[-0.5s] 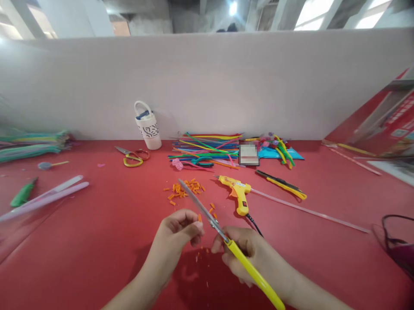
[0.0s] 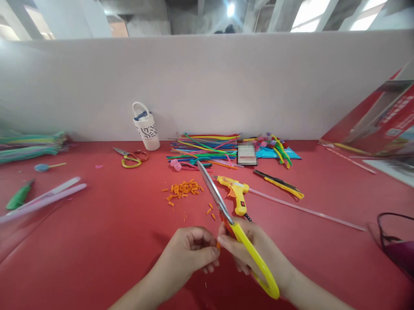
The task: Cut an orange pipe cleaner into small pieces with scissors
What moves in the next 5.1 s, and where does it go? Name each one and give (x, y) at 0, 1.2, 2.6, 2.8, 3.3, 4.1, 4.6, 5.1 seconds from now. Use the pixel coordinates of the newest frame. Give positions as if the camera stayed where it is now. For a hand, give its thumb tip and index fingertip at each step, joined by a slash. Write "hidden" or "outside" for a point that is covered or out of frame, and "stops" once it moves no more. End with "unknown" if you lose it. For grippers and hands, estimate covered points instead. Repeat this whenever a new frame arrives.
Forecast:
large yellow-handled scissors: (230, 221) (219, 232) (216, 237) (216, 237) (216, 235) (216, 235) (232, 222) (230, 226)
short orange pipe cleaner piece: (219, 245) (181, 206) (176, 203) (176, 203) (176, 204) (175, 207) (200, 222) (220, 252)
left hand: (221, 252)/(216, 254) (186, 210)/(184, 216) (179, 207)/(180, 214) (179, 207)/(180, 214) (179, 207)/(180, 211) (179, 207)/(180, 213) (204, 225)/(200, 229) (226, 254)/(225, 259)
right hand: (216, 236)/(222, 243) (213, 245)/(229, 243) (212, 252)/(225, 247) (214, 252)/(226, 247) (216, 247)/(225, 245) (218, 244)/(227, 245) (219, 233)/(227, 240) (216, 241)/(224, 248)

